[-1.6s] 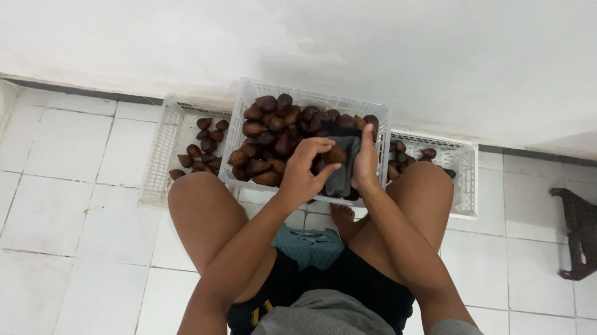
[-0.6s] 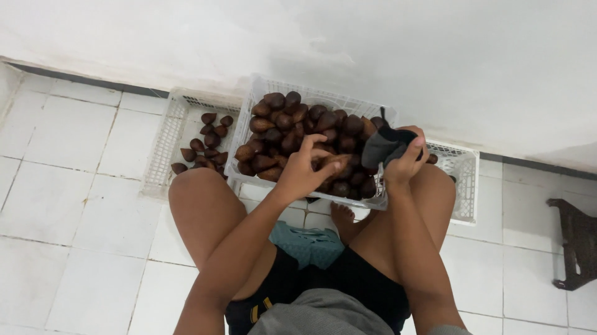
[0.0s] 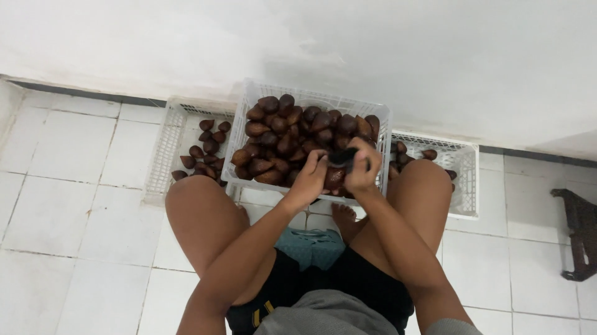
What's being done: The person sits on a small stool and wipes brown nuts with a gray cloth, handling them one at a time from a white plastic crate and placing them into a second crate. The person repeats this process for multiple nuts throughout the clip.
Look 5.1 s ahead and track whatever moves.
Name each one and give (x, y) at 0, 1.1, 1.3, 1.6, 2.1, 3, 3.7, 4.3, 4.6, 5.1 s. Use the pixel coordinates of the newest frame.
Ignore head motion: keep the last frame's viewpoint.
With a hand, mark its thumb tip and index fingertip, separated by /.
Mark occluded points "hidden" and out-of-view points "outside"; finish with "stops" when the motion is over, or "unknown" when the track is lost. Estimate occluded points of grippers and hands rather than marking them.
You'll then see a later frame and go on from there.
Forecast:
gray cloth with black trim: (343, 158) (355, 150) (349, 149) (314, 148) (357, 139) (345, 146) (344, 148) (342, 151) (336, 152) (335, 159)
brown teardrop-shaped nut: (334, 176) (310, 153) (305, 151) (313, 151) (327, 151) (340, 152) (331, 154) (319, 151) (314, 150) (320, 151)
left hand: (326, 158)/(333, 157) (311, 141)/(321, 143) (298, 135)/(320, 145) (301, 138)/(315, 143) (335, 163)/(329, 134) (340, 161)/(340, 139) (334, 162)/(335, 144) (319, 160)/(318, 138) (316, 158)/(308, 140) (312, 152)/(311, 141)
right hand: (364, 151)/(344, 150) (359, 137)/(357, 129) (344, 148)/(350, 133) (302, 180)/(301, 152) (396, 125)/(359, 122) (375, 123)/(346, 130) (358, 125)/(353, 137) (360, 133)/(352, 136) (330, 145)/(341, 136) (338, 143)/(341, 136)

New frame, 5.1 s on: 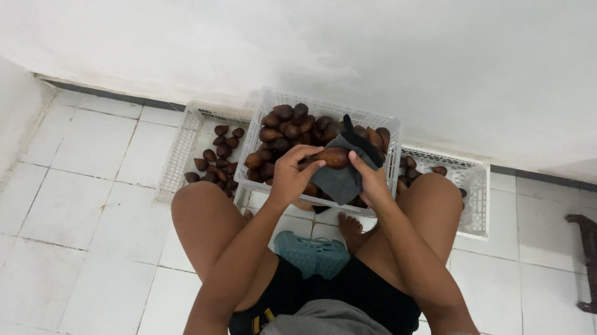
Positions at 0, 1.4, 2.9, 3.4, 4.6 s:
gray cloth with black trim: (345, 167) (353, 156) (220, 180) (196, 192) hidden
brown teardrop-shaped nut: (331, 158) (333, 159) (212, 178) (189, 189) (160, 186)
left hand: (324, 158)/(323, 148) (339, 154)/(341, 157) (165, 185)/(162, 175) (99, 152)/(100, 153) (158, 145)/(144, 143)
right hand: (349, 152)/(352, 146) (341, 166)/(355, 138) (213, 172)/(221, 162) (187, 183)/(201, 183) (175, 171)/(189, 165)

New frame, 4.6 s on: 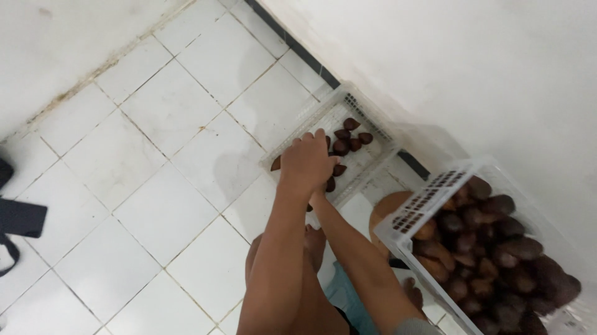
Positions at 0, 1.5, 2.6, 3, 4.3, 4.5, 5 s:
brown teardrop-shaped nut: (278, 164) hidden hidden hidden (362, 240) stops
left hand: (338, 160)/(320, 142) (512, 280)/(547, 279) outside/(593, 294) (534, 290)/(557, 284) outside outside outside
right hand: (302, 161)/(313, 158) outside outside outside outside outside outside

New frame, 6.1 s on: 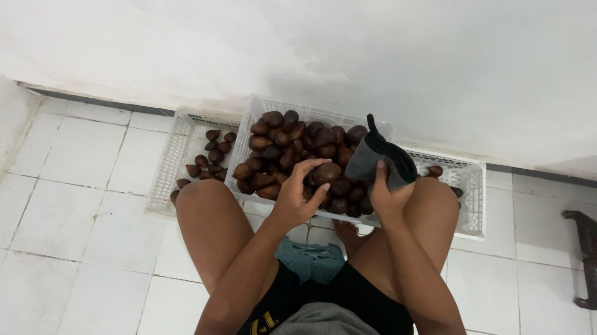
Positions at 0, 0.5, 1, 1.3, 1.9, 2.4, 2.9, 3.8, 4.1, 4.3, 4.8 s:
gray cloth with black trim: (380, 161) (337, 170) (332, 170) (349, 167) (344, 175) (328, 171) (363, 162) (339, 176) (347, 177) (351, 174) (336, 171)
brown teardrop-shaped nut: (326, 174) (329, 184) (334, 181) (338, 178) (337, 184) (332, 179) (327, 175) (316, 175) (330, 182) (333, 172) (319, 166)
left hand: (329, 185)/(324, 161) (335, 192)/(335, 176) (332, 180)/(335, 166) (339, 182)/(333, 165) (339, 185)/(334, 173) (329, 186)/(330, 161) (335, 181)/(328, 161) (328, 179)/(322, 161) (337, 186)/(337, 171) (329, 177)/(335, 162) (324, 166)/(321, 153)
right hand: (383, 161)/(389, 157) (339, 170)/(335, 171) (339, 178)/(336, 152) (370, 143)/(356, 153) (352, 154)/(346, 164) (327, 178)/(326, 153) (369, 158)/(366, 142) (340, 197)/(339, 162) (347, 157)/(342, 158) (375, 151)/(360, 155) (335, 177)/(339, 147)

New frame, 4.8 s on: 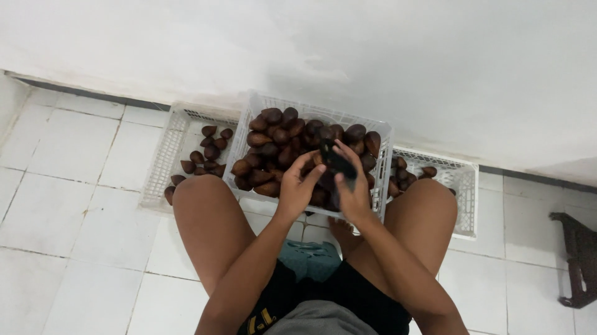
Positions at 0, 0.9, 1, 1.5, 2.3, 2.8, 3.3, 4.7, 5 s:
gray cloth with black trim: (337, 167) (340, 166) (343, 173) (339, 163) (346, 159) (338, 173) (337, 161) (343, 158) (344, 160)
brown teardrop-shaped nut: (319, 163) (327, 171) (330, 172) (325, 168) (329, 165) (326, 167) (327, 170) (325, 171) (319, 167)
left hand: (324, 163)/(320, 150) (324, 169)/(324, 158) (322, 168)/(326, 157) (324, 169)/(320, 153) (321, 166)/(325, 152) (318, 169)/(320, 156) (325, 178)/(327, 158) (323, 168)/(322, 158) (320, 165)/(319, 151)
right hand: (336, 173)/(339, 144) (342, 157)/(344, 156) (347, 146)/(352, 157) (338, 158)/(336, 158) (362, 138)/(348, 147) (352, 150)/(346, 157) (337, 159)/(333, 154) (360, 138)/(351, 153) (343, 161)/(344, 147)

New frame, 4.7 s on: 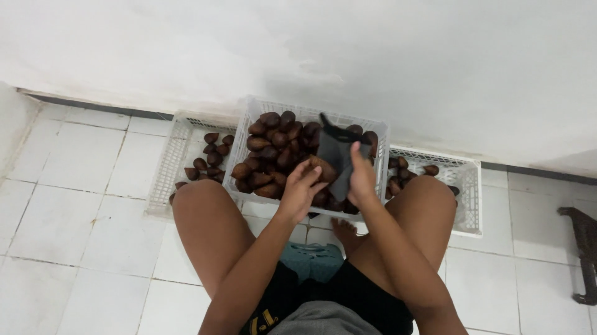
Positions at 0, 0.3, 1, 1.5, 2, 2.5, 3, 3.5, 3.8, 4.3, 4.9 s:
gray cloth with black trim: (340, 156) (340, 159) (332, 180) (338, 175) (336, 167) (323, 168) (322, 173) (336, 171) (348, 168) (336, 176) (337, 176)
brown teardrop-shaped nut: (323, 170) (316, 166) (313, 167) (318, 169) (317, 172) (320, 176) (324, 180) (327, 184) (332, 177) (332, 181) (327, 178)
left hand: (320, 167)/(319, 158) (316, 164)/(315, 151) (310, 174)/(308, 150) (317, 176)/(318, 157) (326, 177)/(316, 159) (320, 185)/(317, 166) (324, 181)/(323, 181) (336, 188)/(331, 176) (333, 185)/(328, 166) (331, 187)/(331, 171) (327, 184)/(325, 167)
right hand: (354, 136)/(347, 152) (338, 159)/(340, 146) (350, 152)/(331, 160) (351, 151)/(337, 159) (335, 165)/(330, 151) (323, 174)/(322, 150) (321, 179)/(317, 159) (331, 170)/(331, 162) (355, 161)/(349, 155) (345, 160)/(333, 170) (350, 158)/(343, 167)

